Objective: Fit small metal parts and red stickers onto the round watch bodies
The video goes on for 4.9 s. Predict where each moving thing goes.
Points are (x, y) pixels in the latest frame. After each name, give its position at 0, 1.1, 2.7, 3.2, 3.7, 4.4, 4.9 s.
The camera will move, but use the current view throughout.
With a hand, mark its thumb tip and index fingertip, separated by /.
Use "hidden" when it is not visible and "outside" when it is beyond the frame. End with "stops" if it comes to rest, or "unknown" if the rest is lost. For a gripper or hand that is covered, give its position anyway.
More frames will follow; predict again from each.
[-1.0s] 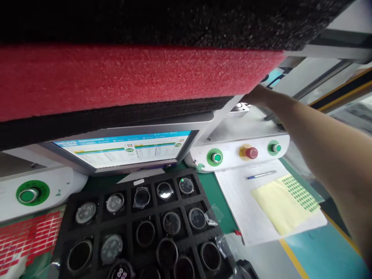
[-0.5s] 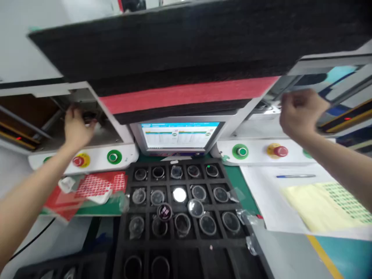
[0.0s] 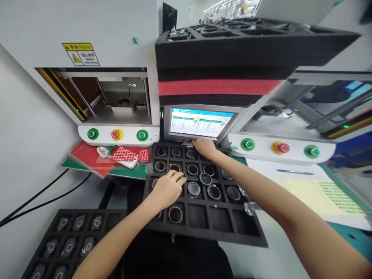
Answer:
round black watch body: (180, 178) (200, 247) (200, 252) (200, 253) (186, 236) (175, 218) (166, 221)
left hand: (180, 188)/(186, 182) (199, 253)/(206, 241) (197, 257)/(204, 244) (197, 258)/(202, 243) (185, 239)/(185, 230) (177, 218)/(174, 211) (170, 221)/(165, 216)
right hand: (190, 150)/(193, 144) (207, 251)/(209, 247) (211, 264)/(211, 270) (215, 272)/(210, 275) (239, 230)/(246, 238) (259, 193)/(264, 199) (285, 199)/(285, 198)

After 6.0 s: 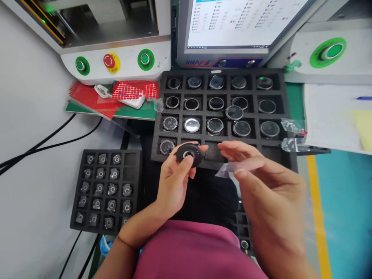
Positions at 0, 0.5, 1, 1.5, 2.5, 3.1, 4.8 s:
round black watch body: (189, 155) (197, 160) (198, 159) (216, 148) (212, 150) stops
round black watch body: (234, 112) (234, 112) (234, 112) (234, 112) (263, 116) (236, 163) (235, 182)
clear plastic film: (228, 170) (196, 165) (197, 159) hidden hidden hidden hidden
left hand: (199, 151)/(198, 148) (180, 154)/(199, 151) (196, 156)/(201, 153) (218, 149)/(224, 149) (270, 108)/(262, 116) (235, 170)/(249, 158) (238, 187)/(255, 178)
right hand: (228, 166)/(232, 173) (201, 166)/(205, 175) (199, 162)/(216, 165) (284, 164)/(303, 173) (299, 160)/(314, 161) (242, 172)/(259, 166) (236, 188)/(247, 184)

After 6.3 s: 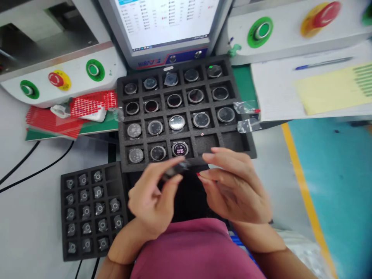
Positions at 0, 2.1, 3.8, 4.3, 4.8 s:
round black watch body: (181, 168) (185, 162) hidden (207, 149) (207, 149)
clear plastic film: hidden hidden (101, 181) (101, 181) (95, 186)
left hand: (171, 168)/(171, 154) (170, 169)/(180, 153) (99, 186)/(99, 186) (101, 178)/(101, 179) (89, 185)/(92, 188)
right hand: (200, 176)/(196, 184) (179, 172)/(184, 153) unknown

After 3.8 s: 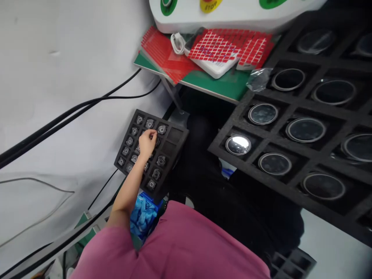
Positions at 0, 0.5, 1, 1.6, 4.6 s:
clear plastic film: (162, 129) (161, 129) (165, 133) outside (290, 191)
left hand: (159, 132)/(158, 132) (162, 126)/(161, 127) (161, 128)/(161, 132) (321, 189)/(316, 195) (283, 179)/(276, 177)

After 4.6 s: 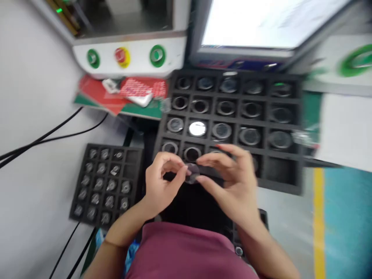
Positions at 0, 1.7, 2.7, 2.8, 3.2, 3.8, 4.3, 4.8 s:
round black watch body: (118, 155) (117, 158) (202, 188) (202, 186) (198, 163) (220, 169) stops
left hand: (187, 167)/(182, 167) (116, 151)/(117, 155) (212, 194)/(220, 181) (213, 194)/(220, 182) (196, 162)/(207, 152) (215, 179)/(228, 158) (211, 185)/(223, 154) (215, 186)/(229, 156)
right hand: (197, 178)/(221, 153) (226, 168)/(232, 170) (219, 174)/(237, 165) (219, 175)/(226, 181) (227, 178)/(231, 183) (212, 181)/(219, 186) (213, 183)/(219, 185) (212, 179)/(218, 184)

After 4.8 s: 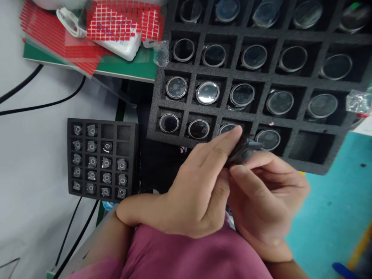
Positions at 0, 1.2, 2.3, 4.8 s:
round black watch body: (243, 150) (246, 161) (250, 191) (222, 70)
left hand: (231, 177)/(263, 133) (244, 180)/(257, 160) (246, 200)/(294, 184) (88, 133)/(90, 129)
right hand: (225, 166)/(235, 175) (225, 169)/(248, 149) unknown

